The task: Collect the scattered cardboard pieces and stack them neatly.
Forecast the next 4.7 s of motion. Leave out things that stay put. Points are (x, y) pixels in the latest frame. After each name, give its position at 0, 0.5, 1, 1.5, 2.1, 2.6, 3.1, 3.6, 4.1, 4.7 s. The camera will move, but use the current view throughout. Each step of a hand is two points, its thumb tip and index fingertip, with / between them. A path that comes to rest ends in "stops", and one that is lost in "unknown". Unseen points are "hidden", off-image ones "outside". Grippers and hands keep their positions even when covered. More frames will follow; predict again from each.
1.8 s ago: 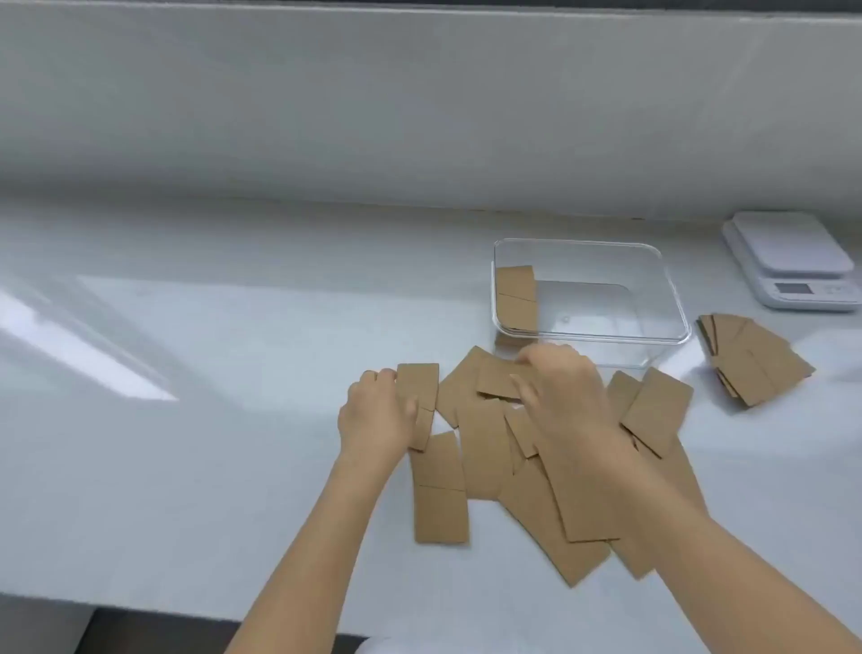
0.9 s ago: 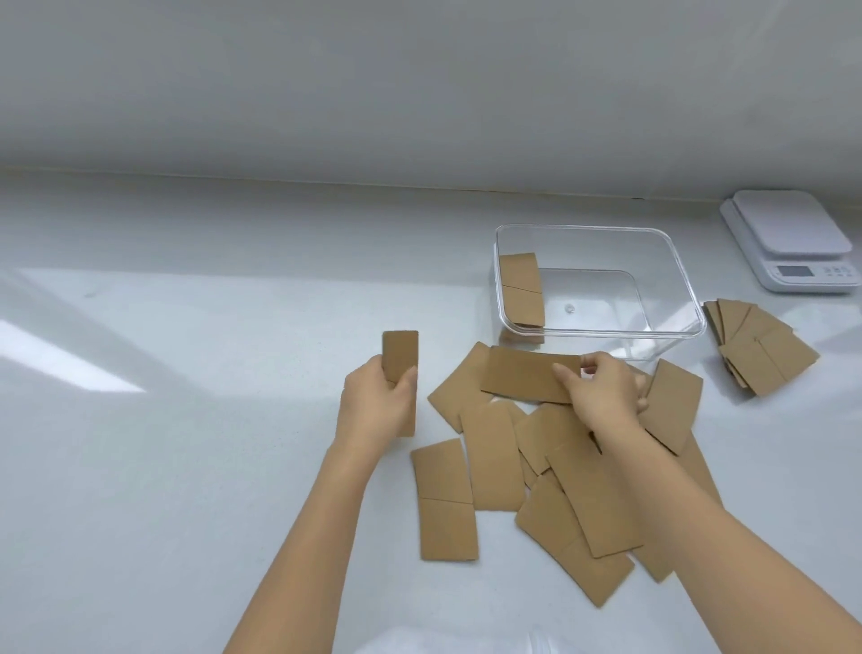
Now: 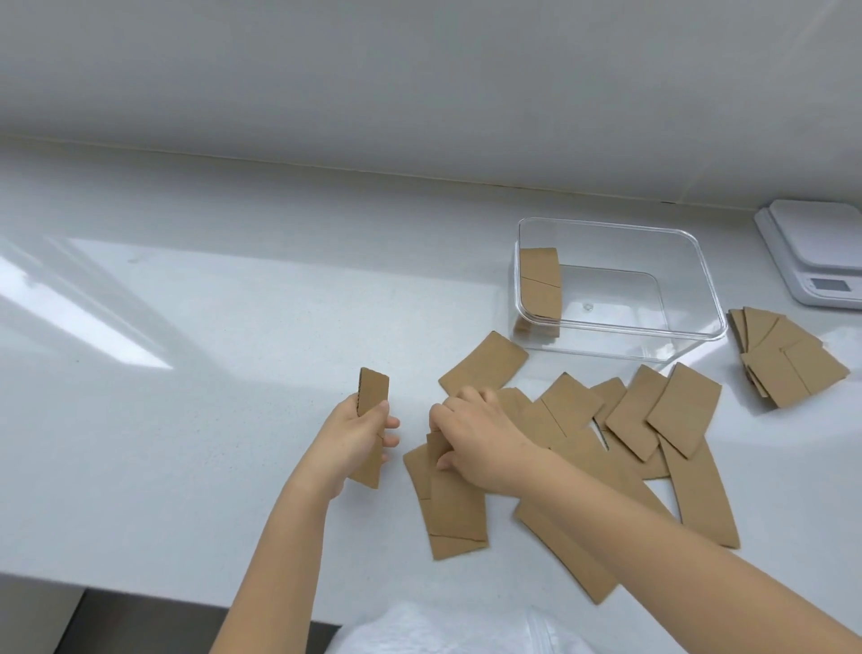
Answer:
stack of brown cardboard pieces: (370, 425) (370, 428) (426, 436) (382, 401) (385, 402) (371, 400) (358, 387) (486, 406) (475, 421) (464, 420)
brown cardboard piece: (457, 485) (458, 457) (447, 426) hidden hidden hidden hidden hidden hidden hidden
brown cardboard piece: (504, 450) (504, 450) (504, 450) (499, 438) (480, 386) (447, 409) (470, 381) (502, 397) hidden hidden
brown cardboard piece: (483, 365) (483, 365) (483, 365) (483, 365) (483, 365) (445, 365) (434, 380) hidden hidden hidden
brown cardboard piece: (599, 499) (599, 499) (599, 499) (599, 499) (599, 499) (599, 499) (599, 499) (599, 499) (599, 499) (598, 457)
left hand: (386, 397)/(389, 399) (386, 389)/(391, 403) (444, 380)/(476, 393) (403, 400)/(360, 331) (404, 395)/(387, 336) (379, 374)/(369, 338) (330, 327)/(361, 318) (492, 341)/(536, 359) (499, 398)/(490, 334) (467, 367)/(472, 345)
right hand: (436, 450)/(440, 422) (449, 429)/(455, 399) (441, 398)/(452, 358) (483, 444)/(485, 378) (485, 365)/(496, 349) (453, 375)/(474, 359) (475, 363)/(492, 342) (493, 371)/(509, 335) (580, 454)/(588, 421) (591, 425)/(614, 430)

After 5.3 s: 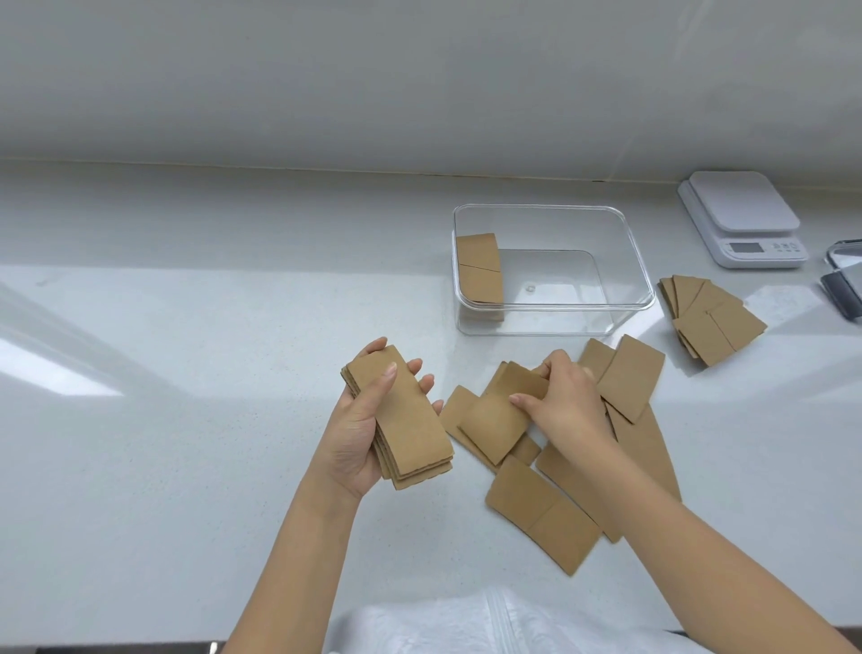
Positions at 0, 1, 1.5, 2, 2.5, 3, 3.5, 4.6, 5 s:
stack of brown cardboard pieces: (399, 415) (377, 414) (394, 422) (390, 422) (390, 424) (426, 449) (395, 425) (437, 441) (446, 435)
brown cardboard piece: (504, 411) (530, 350) (553, 510) (530, 484) (519, 450) (432, 434) hidden hidden hidden
brown cardboard piece: (543, 514) (543, 514) (543, 514) (519, 525) (495, 474) hidden hidden hidden hidden
brown cardboard piece: (465, 421) (465, 421) (465, 421) (465, 421) (465, 421) (465, 421) (465, 377) (584, 466) (574, 466)
brown cardboard piece: (579, 488) (579, 488) (579, 488) (579, 488) (579, 488) hidden hidden (593, 499) (595, 497)
left hand: (402, 367)/(397, 339) (376, 367)/(371, 337) (399, 374)/(394, 345) (395, 375)/(390, 345) (392, 371)/(390, 348) (429, 383)/(463, 393) (418, 395)/(416, 379) (459, 408)/(458, 395) (469, 403)/(470, 393)
right hand: (511, 391)/(542, 377) (547, 341)/(556, 339) (521, 483)/(506, 453) (506, 457)/(502, 435) (515, 418)/(526, 400) (432, 397)/(444, 372) (464, 384)/(491, 346) (567, 472)/(589, 454) (549, 477)/(568, 478)

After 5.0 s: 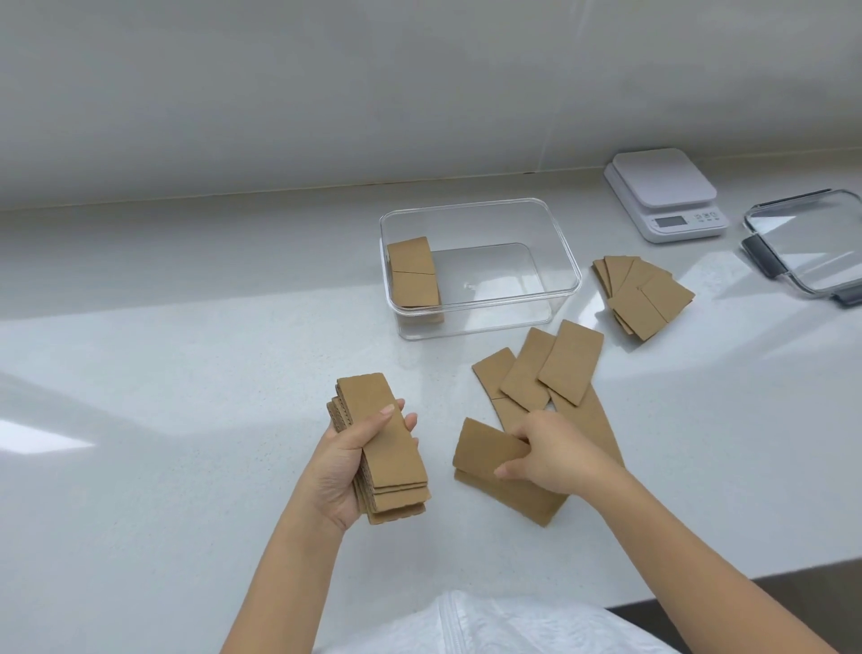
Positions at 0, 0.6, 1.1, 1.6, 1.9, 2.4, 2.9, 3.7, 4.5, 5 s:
stack of brown cardboard pieces: (381, 445) (397, 418) (389, 415) (395, 423) (393, 423) (416, 423) (411, 421) (394, 425) (398, 426) (430, 421)
brown cardboard piece: (593, 426) (593, 426) (593, 426) (591, 446) (593, 442) hidden hidden hidden hidden hidden
brown cardboard piece: (529, 368) (529, 368) (529, 368) (529, 368) (529, 368) (529, 368) (529, 368) (528, 368) (531, 386) (458, 396)
brown cardboard piece: (501, 386) (501, 386) (501, 386) (501, 386) (501, 386) (501, 386) (501, 386) (501, 386) (518, 399) hidden
brown cardboard piece: (501, 458) (588, 353) (608, 352) (592, 407) (595, 399) (465, 380) hidden hidden hidden hidden
brown cardboard piece: (512, 488) (564, 351) (575, 347) hidden hidden hidden hidden hidden hidden hidden
left hand: (398, 410)/(405, 399) (416, 386)/(422, 380) (405, 384)/(413, 375) (412, 391)/(417, 381) (412, 389)/(415, 379) (396, 361)/(433, 370) (423, 398)/(435, 385) (407, 390)/(417, 390) (419, 391)/(422, 389) (442, 393)/(448, 376)
right hand: (495, 471)/(511, 469) (566, 343)/(588, 349) (590, 342)/(586, 340) (574, 405)/(590, 400) (577, 398)/(592, 386) (447, 379)/(447, 353) (405, 394)/(408, 380) (506, 365)/(569, 340) (520, 404)/(558, 372) (448, 381)/(427, 369)

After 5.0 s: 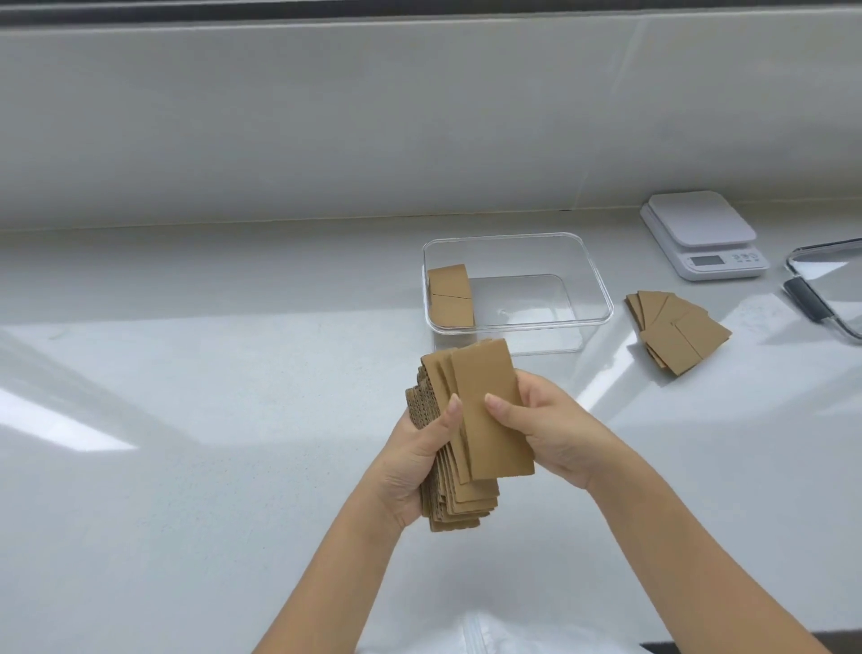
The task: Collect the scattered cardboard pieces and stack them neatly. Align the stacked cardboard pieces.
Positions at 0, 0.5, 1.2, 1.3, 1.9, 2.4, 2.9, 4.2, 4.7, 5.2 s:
stack of brown cardboard pieces: (462, 432) (585, 429) (741, 356) (738, 345) (681, 329) (679, 327) (682, 358) (523, 416) (523, 415) (517, 394)
small fanned bunch of cardboard pieces: (676, 332) (676, 332) (676, 332) (676, 332) (671, 295) hidden hidden hidden hidden hidden
left hand: (477, 401)/(481, 392) (629, 405)/(575, 347) (747, 313)/(714, 330) (738, 303)/(709, 324) (687, 299)/(662, 318) (662, 289)/(640, 312) (666, 303)/(637, 335) (518, 430)/(490, 388) (501, 426)/(496, 386) (521, 415)/(509, 348)
right hand: (481, 396)/(462, 383) (603, 409)/(575, 378) (760, 316)/(711, 330) (744, 305)/(715, 316) (674, 309)/(683, 327) (672, 301)/(701, 310) (677, 322)/(659, 347) (524, 447)/(529, 399) (537, 461)/(531, 411) (510, 433)/(514, 382)

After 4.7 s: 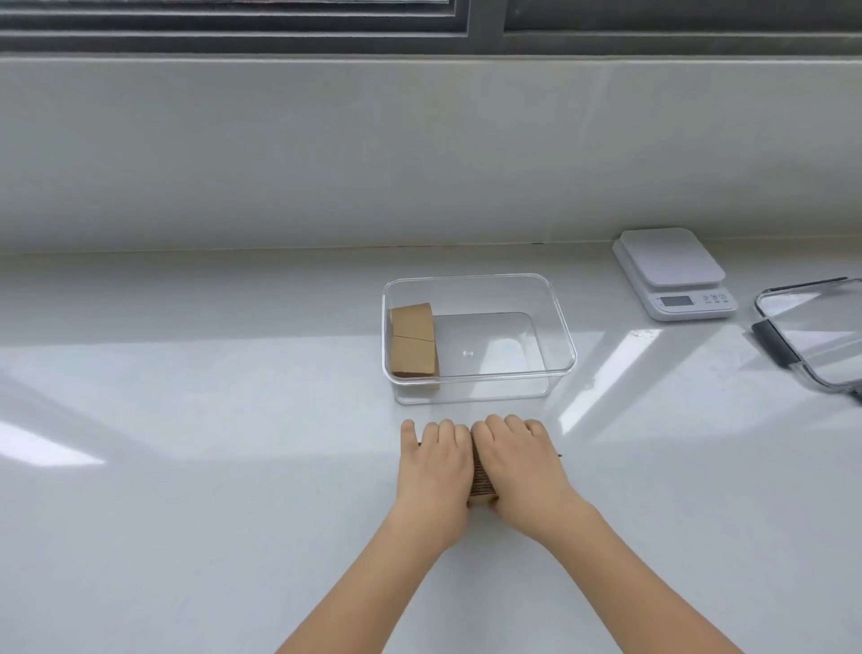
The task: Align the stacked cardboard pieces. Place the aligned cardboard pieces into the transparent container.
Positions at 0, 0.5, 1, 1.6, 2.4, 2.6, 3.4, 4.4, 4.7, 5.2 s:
stack of brown cardboard pieces: (481, 472) (470, 457) (501, 473) (502, 465) (482, 471) (490, 472) (495, 463) (507, 445) (505, 431) (460, 389)
left hand: (458, 484)/(455, 440) (470, 485)/(462, 408) (488, 486)/(501, 397) (504, 488)/(504, 408) (500, 502)/(443, 434) (496, 502)/(446, 435) (472, 486)/(479, 402) (520, 449)/(497, 406) (521, 431)/(496, 411) (467, 388)/(454, 378)
right hand: (495, 523)/(489, 469) (462, 497)/(470, 441) (474, 520)/(485, 443) (473, 511)/(486, 453) (485, 510)/(474, 422) (509, 515)/(496, 425) (468, 514)/(480, 442) (490, 490)/(471, 432) (483, 463)/(466, 423) (563, 303)/(572, 297)

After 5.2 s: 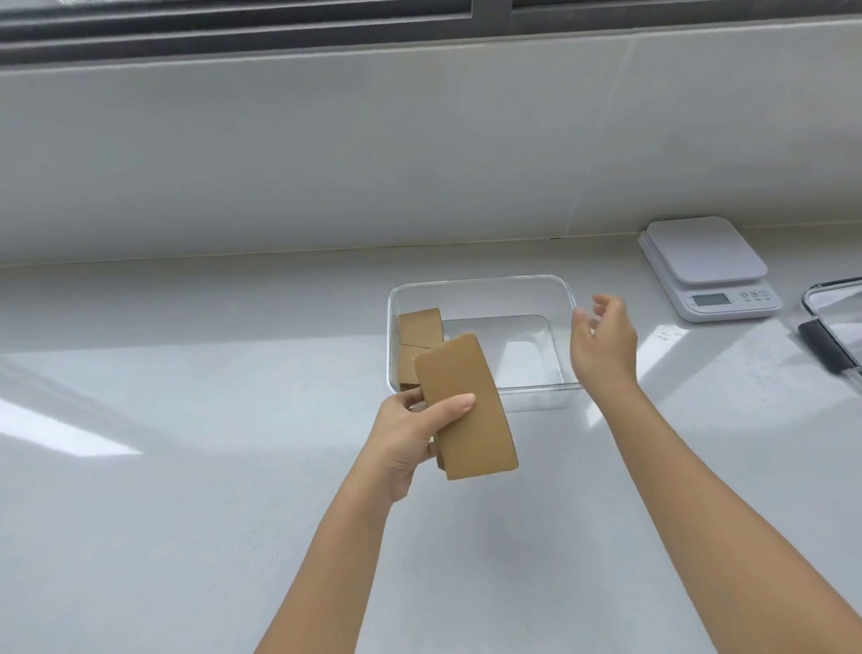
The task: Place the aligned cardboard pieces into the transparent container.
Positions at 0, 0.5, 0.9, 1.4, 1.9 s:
stack of brown cardboard pieces: (466, 406) (469, 401) (495, 386) (529, 424) (525, 424)
transparent plastic container: (488, 342) (477, 351) (477, 397) (483, 416) (483, 415)
left hand: (473, 406)/(460, 393) (477, 399)/(462, 388) (498, 385)/(496, 387) (554, 414)/(506, 411) (547, 414)/(504, 413)
right hand: (581, 307)/(591, 299) (582, 333)/(567, 327) (591, 374)/(578, 358) (596, 396)/(586, 376) (597, 395)/(587, 375)

